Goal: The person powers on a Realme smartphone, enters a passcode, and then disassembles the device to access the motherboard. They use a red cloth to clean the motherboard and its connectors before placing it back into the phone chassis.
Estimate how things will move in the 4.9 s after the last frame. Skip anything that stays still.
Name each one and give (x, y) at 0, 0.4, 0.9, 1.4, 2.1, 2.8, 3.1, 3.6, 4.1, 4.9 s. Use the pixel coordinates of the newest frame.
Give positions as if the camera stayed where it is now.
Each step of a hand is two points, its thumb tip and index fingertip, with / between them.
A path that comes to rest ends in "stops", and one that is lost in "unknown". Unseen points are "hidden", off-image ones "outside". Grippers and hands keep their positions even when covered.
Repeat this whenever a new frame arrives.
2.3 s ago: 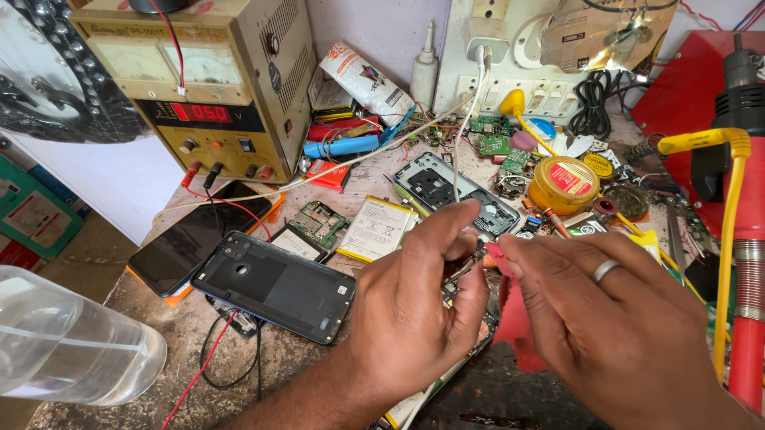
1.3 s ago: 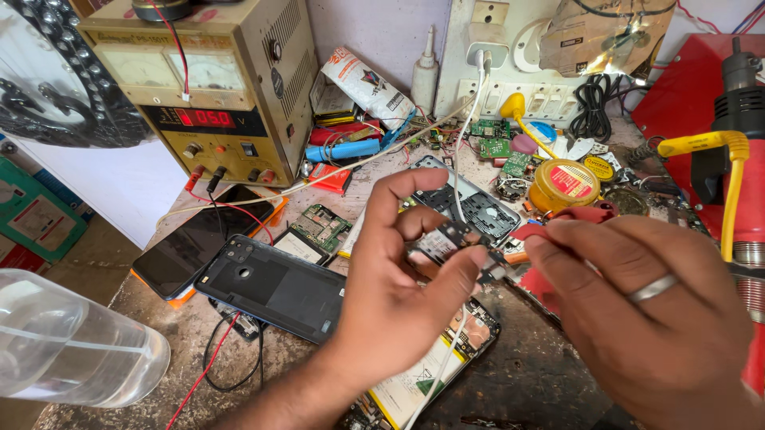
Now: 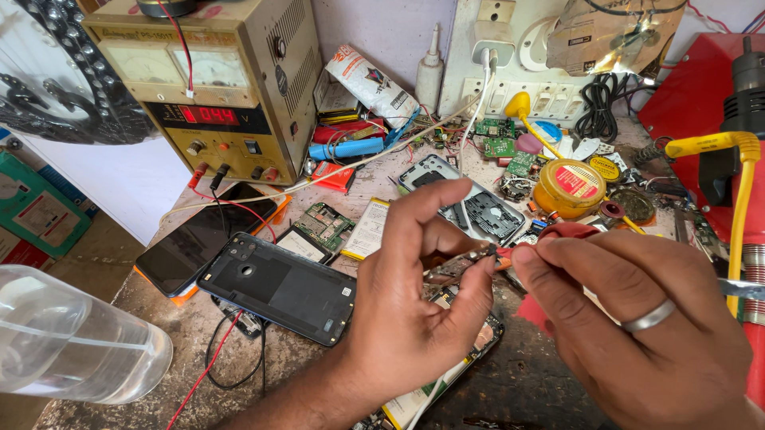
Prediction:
phone motherboard: (464, 262) (467, 261) (475, 261) (476, 260) (469, 257) (479, 251) (487, 259) (482, 257) stops
red cloth: (544, 272) (522, 315) (531, 304) (526, 305) (521, 298) (525, 300) (533, 290) (532, 299) (524, 293) (523, 303)
metal tweezers: (739, 289) (625, 311) hidden hidden hidden (753, 307) (752, 305) (750, 300) (748, 296) outside
left hand: (482, 265)/(452, 185) (481, 263)/(448, 181) (487, 266)/(455, 170) (488, 268)/(453, 179) (480, 257)/(449, 174) (490, 260)/(461, 174) (500, 269)/(472, 179) (491, 259)/(463, 170) stops
right hand: (545, 292)/(522, 254) (549, 271)/(532, 232) (558, 274)/(550, 240) (567, 287)/(532, 246) (550, 265)/(544, 231) (556, 283)/(530, 240) (558, 256)/(548, 222) (561, 268)/(551, 232) (557, 266)/(542, 234) (555, 283)/(543, 252)

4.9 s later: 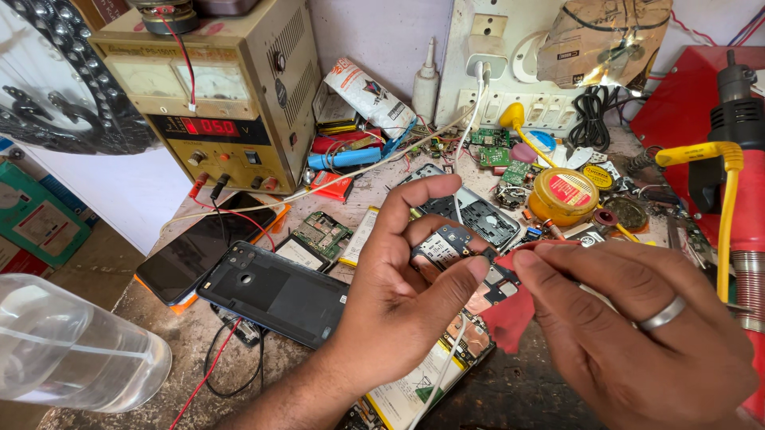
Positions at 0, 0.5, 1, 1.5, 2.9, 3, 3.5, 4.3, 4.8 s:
phone motherboard: (469, 263) (472, 269) (471, 267) (464, 266) hidden hidden (500, 247) (511, 269) (512, 270)
red cloth: (510, 308) (518, 330) (515, 324) (510, 327) (502, 209) (508, 219) (534, 304) stops
metal tweezers: (732, 308) (732, 310) (733, 312) (725, 315) (586, 207) (577, 208) hidden hidden hidden
left hand: (478, 269)/(454, 185) (482, 272)/(457, 188) (481, 274)/(453, 185) (474, 273)/(446, 194) (508, 245)/(508, 201) (530, 235)/(530, 191) (493, 251)/(489, 226) (501, 266)/(512, 238) (503, 266)/(513, 239)
right hand: (541, 289)/(528, 260) (533, 278)/(527, 247) (539, 287)/(531, 252) (536, 282)/(522, 255) (539, 196)/(535, 179) (538, 203)/(539, 188) (533, 265)/(531, 214) (540, 278)/(537, 241) (543, 281)/(537, 240)

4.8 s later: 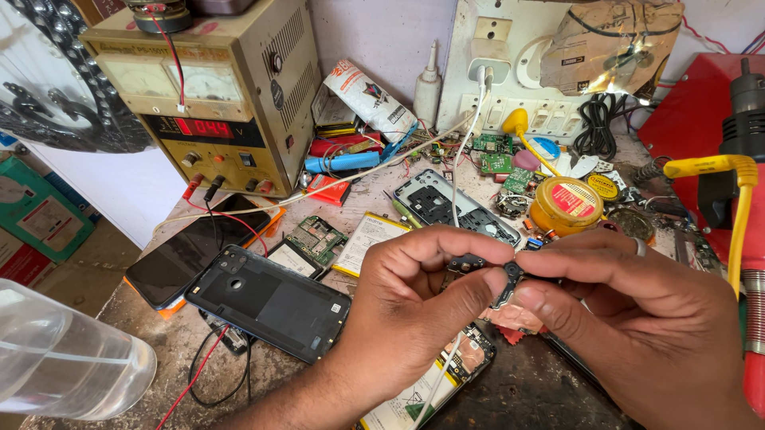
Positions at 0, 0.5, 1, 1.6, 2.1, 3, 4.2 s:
phone motherboard: (502, 287) (502, 288) (504, 290) (500, 290) (498, 286) (492, 249) (488, 260)
left hand: (493, 283)/(504, 255) (494, 282)/(508, 260) (499, 287)/(509, 260) (492, 286)/(501, 243) (499, 287)/(499, 244) (471, 239)/(486, 202) (463, 265)/(474, 232)
right hand: (536, 300)/(529, 256) (537, 301)/(531, 258) (542, 301)/(534, 258) (537, 302)/(532, 253) (532, 301)/(526, 255) (525, 278)/(522, 222) (526, 260)/(516, 243)

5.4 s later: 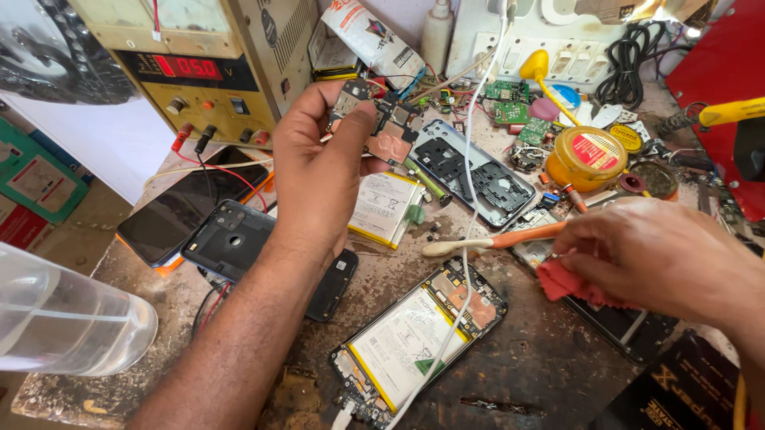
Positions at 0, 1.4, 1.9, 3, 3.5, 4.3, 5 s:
phone motherboard: (377, 124) (364, 125) (406, 150) (419, 151) (411, 144) (492, 207) (503, 190)
red cloth: (571, 281) (616, 256) stops
orange and white toothbrush: (504, 240) (504, 240) (516, 242) (545, 266) (573, 181) (536, 161) (536, 161)
left hand: (368, 104)/(370, 91) (350, 103)/(359, 94) (402, 132)/(408, 115) (418, 132)/(421, 120) (407, 127)/(410, 115) (467, 179)/(485, 177) (478, 203)/(489, 157)
right hand: (572, 264)/(575, 259) (573, 178)/(578, 157) (574, 244)/(566, 225) (592, 258)/(583, 243) (628, 219)/(623, 197) (524, 228)/(510, 199) (550, 193)/(540, 174)

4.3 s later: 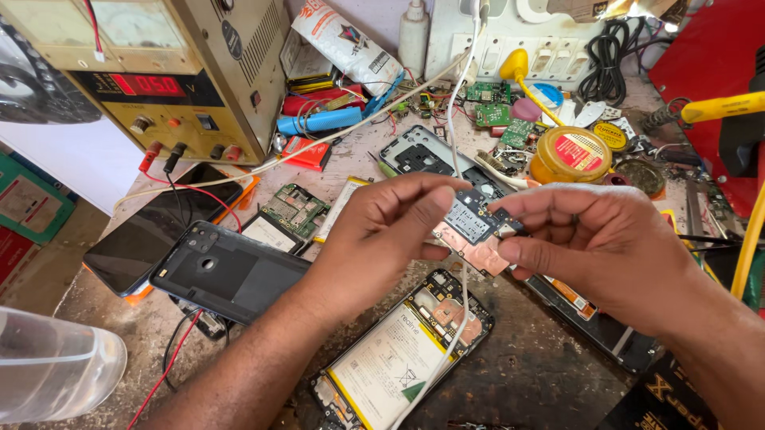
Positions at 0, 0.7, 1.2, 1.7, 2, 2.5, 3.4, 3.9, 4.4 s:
phone motherboard: (476, 228) (486, 212) (482, 227) (484, 224) (502, 224) (530, 225) (485, 211) (472, 237) (394, 244)
left hand: (445, 202)/(466, 197) (459, 229)/(470, 175) (468, 244)/(473, 198) (489, 256)/(492, 199) (489, 255)/(502, 188) (483, 253)/(524, 192) (486, 237)/(469, 158) (462, 241)/(474, 199) (383, 236)/(405, 217)
right hand: (513, 249)/(496, 216) (538, 214)/(526, 194) (521, 235)/(508, 193) (508, 224)/(517, 212) (521, 219)/(529, 194) (541, 222)/(544, 181) (505, 229)/(508, 197) (491, 257)/(497, 240) (495, 308)/(490, 299)

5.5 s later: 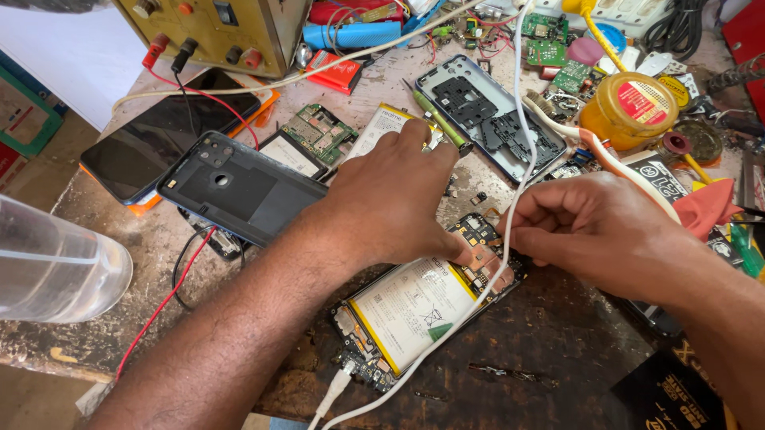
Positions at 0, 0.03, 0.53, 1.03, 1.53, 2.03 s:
phone motherboard: (440, 155) (439, 157) (434, 150) (440, 158) (465, 182) (500, 210)
left hand: (461, 266)/(447, 157) (461, 265)/(444, 158) (457, 266)/(446, 159) (456, 270)/(450, 158) (481, 288)/(476, 170) (516, 299)/(508, 186)
right hand: (503, 240)/(506, 248) (503, 241)/(508, 250) (496, 246)/(499, 248) (495, 250)/(498, 256) (518, 265)/(518, 256) (585, 291)/(565, 280)

